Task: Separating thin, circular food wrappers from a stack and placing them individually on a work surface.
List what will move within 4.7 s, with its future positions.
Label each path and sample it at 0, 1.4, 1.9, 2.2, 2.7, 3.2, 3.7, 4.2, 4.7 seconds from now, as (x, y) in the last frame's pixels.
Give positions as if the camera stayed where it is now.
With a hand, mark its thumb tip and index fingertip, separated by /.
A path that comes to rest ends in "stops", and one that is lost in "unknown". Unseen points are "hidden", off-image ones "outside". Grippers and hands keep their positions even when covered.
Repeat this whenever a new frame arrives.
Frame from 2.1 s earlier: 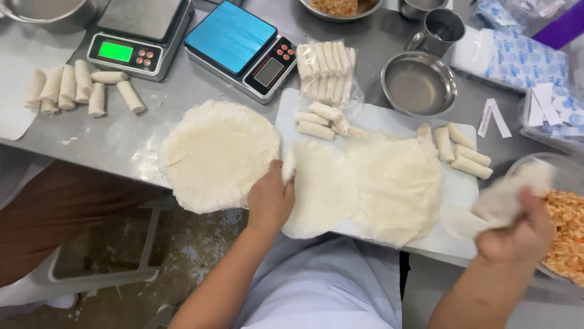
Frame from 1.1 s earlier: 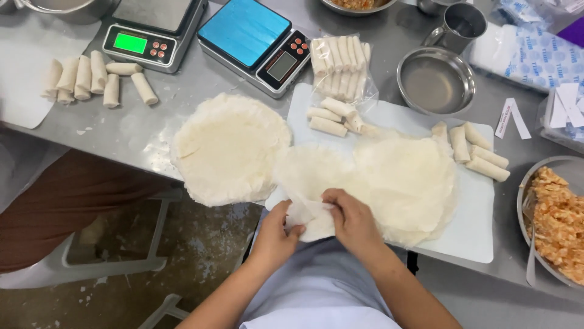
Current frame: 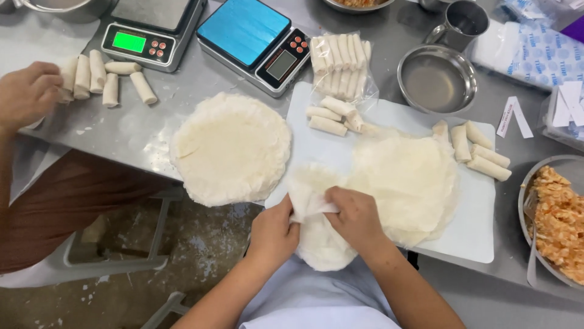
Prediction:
thin round wrapper: (318, 215) (494, 213) (405, 186) stops
thin round wrapper: hidden hidden (324, 181) (321, 182) (311, 191) (313, 204) (320, 226) (326, 220) (336, 210)
thin round wrapper: (318, 218) (340, 178) (324, 181) (321, 182) (311, 192) (313, 204) (320, 229) (326, 223) (331, 216)
left hand: (297, 217)/(294, 194) (295, 163)/(296, 165) (303, 220)/(297, 193) (311, 217)/(298, 191) (307, 218)/(301, 199) (301, 217)/(295, 210) (292, 221)/(303, 198) (300, 209)/(307, 201) (307, 216)/(301, 192)
right hand: (321, 207)/(328, 200) (542, 220)/(563, 217) (457, 171)/(486, 160) (319, 212)/(322, 214) (318, 216)/(311, 217) (319, 205)/(321, 204) (331, 199)/(337, 199) (344, 199)/(349, 198) (357, 201)/(367, 199)

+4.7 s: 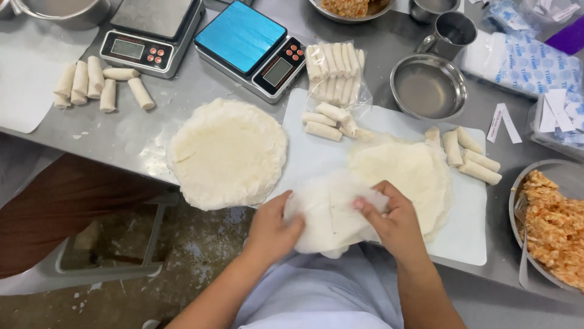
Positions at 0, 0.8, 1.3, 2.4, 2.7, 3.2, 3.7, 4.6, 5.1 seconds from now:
thin round wrapper: (333, 212) (337, 218) (499, 197) (405, 187) stops
thin round wrapper: hidden hidden hidden (304, 195) (306, 199) (313, 193) (314, 198) (311, 211) (310, 224)
thin round wrapper: (328, 218) (331, 220) (244, 188) (304, 195) (306, 199) (313, 193) (314, 198) (311, 211) (310, 224)
left hand: (304, 217)/(298, 194) (332, 217)/(328, 213) (247, 178)/(253, 163) (287, 226)/(278, 205) (272, 222)/(274, 207) (283, 216)/(276, 203) (286, 219)/(283, 213) (280, 210)/(294, 197) (307, 214)/(299, 199)
right hand: (354, 203)/(363, 201) (331, 223)/(346, 201) (514, 182)/(513, 183) (303, 211)/(308, 204) (311, 203)/(318, 214) (294, 218)/(292, 217) (297, 212)/(307, 221) (336, 198)/(327, 190) (309, 213)/(313, 204)

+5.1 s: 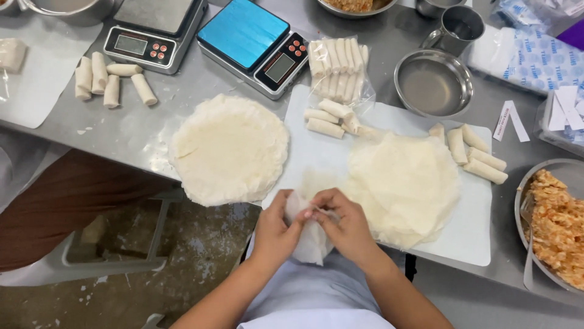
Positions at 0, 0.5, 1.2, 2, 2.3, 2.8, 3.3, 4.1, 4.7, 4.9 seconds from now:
thin round wrapper: (310, 224) (316, 212) (313, 210) (331, 226) (437, 197) (417, 188) hidden hidden hidden hidden
thin round wrapper: (310, 224) (318, 218) (311, 216) (321, 230) (233, 187) (289, 218) (400, 203) (410, 199) stops
stack of round wrappers: (229, 150) (229, 150) (229, 150) (229, 150) (229, 150) (229, 150) (229, 150) (213, 138) (318, 181) (335, 172)
left hand: (307, 213)/(300, 199) (278, 198)/(284, 199) (289, 198)/(288, 190) (311, 210)/(314, 209) (191, 172)/(189, 173) (306, 215)/(308, 199) (251, 217)/(247, 172) (169, 134)/(182, 126) (329, 182)/(319, 162) (336, 182)/(330, 167)
right hand: (309, 213)/(313, 203) (344, 191)/(347, 196) (330, 200)/(337, 194) (330, 208)/(342, 211) (477, 185)/(493, 194) (465, 171)/(496, 151) (437, 183)/(449, 156) (346, 184)/(344, 159) (334, 189)/(332, 169) (367, 173)/(360, 168)

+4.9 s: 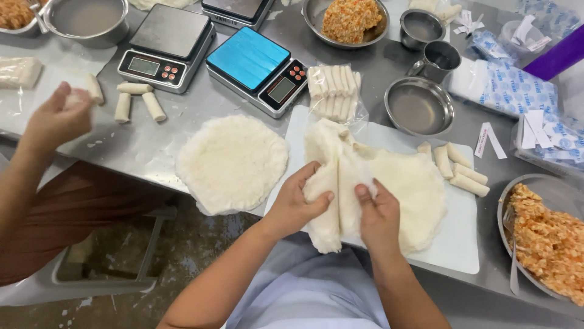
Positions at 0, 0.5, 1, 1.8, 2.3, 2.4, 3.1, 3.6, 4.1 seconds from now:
stack of round wrappers: (336, 183) (349, 193) (304, 186) (232, 162) stops
thin stack of round wrappers: hidden hidden (392, 200) (315, 189) (356, 197) (366, 210) (396, 199) stops
thin round wrapper: hidden hidden hidden hidden hidden hidden (309, 188) (312, 193) (309, 206)
thin stack of round wrappers: hidden hidden hidden (299, 190) (307, 203) (302, 212) (309, 188) (312, 193) (309, 206)
left hand: (338, 191)/(332, 178) (340, 197)/(342, 171) (279, 165)/(278, 141) (283, 180)/(287, 174) (296, 195)/(295, 180) (292, 192)/(292, 176) (247, 198)/(275, 191) (278, 214)/(274, 197) (276, 206)/(279, 192)
right hand: (364, 184)/(358, 181) (366, 191)/(368, 186) (415, 196)/(419, 182) (334, 183)/(321, 182) (345, 181)/(354, 180) (362, 184)/(374, 166) (309, 212)/(309, 202) (299, 204)/(300, 202) (294, 200)/(298, 195)

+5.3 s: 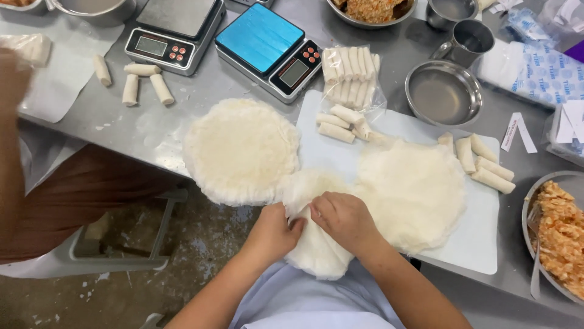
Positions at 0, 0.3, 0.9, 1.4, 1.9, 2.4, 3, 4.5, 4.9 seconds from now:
thin round wrapper: (318, 224) (317, 224) (327, 228) (335, 231) (336, 222) (335, 218) (338, 227) (499, 205) (413, 193)
thin stack of round wrappers: (318, 224) (317, 224) (326, 229) (332, 233) (328, 225) (328, 218) (330, 227) (330, 185) (329, 188)
left hand: (303, 218)/(294, 224) (304, 216)/(297, 222) (311, 213)/(306, 195) (322, 212)/(320, 205) (317, 204)/(323, 209) (313, 199)/(318, 205) (320, 207)/(329, 211) (299, 167)/(292, 160) (302, 222)/(297, 203)
right hand: (309, 212)/(319, 210) (311, 208)/(313, 200) (321, 192)/(335, 184) (330, 196)/(341, 200) (352, 184)/(342, 190) (352, 192)/(350, 200) (337, 195)/(346, 196) (553, 209)/(540, 181) (402, 190)/(411, 179)

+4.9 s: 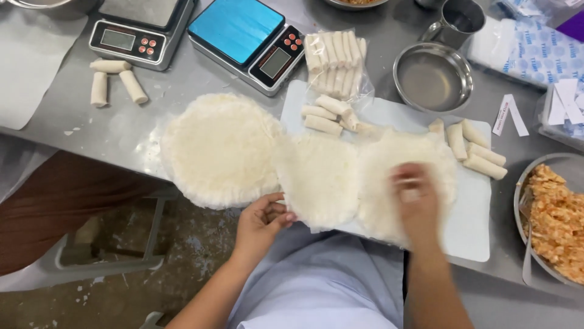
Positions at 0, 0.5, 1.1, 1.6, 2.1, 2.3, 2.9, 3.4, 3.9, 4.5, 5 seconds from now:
thin round wrapper: (318, 180) (316, 180) (310, 199) (318, 215) (317, 217) (321, 223) (326, 224) (325, 229) (334, 222) (469, 178) (407, 180)
thin stack of round wrappers: (318, 180) (316, 180) (311, 199) (317, 215) (317, 217) (321, 222) (326, 225) (321, 231) (330, 224) (305, 129) (321, 189)
left hand: (292, 217)/(286, 197) (297, 205)/(286, 185) (295, 207)/(289, 190) (296, 218)/(301, 194) (304, 207)/(307, 205) (305, 199)/(313, 197) (311, 215)/(313, 192) (308, 215)/(321, 207) (295, 199)/(301, 203) (300, 197)/(334, 164) (301, 201)/(292, 182)
right hand: (393, 179)/(402, 168) (315, 195)/(311, 192) (319, 193)/(311, 197) (310, 203)/(316, 198) (329, 187)/(336, 191) (332, 185)/(342, 191) (333, 191)/(343, 199) (360, 187)/(351, 195) (380, 188)/(381, 211) (488, 184)/(475, 147) (329, 217)/(345, 181)

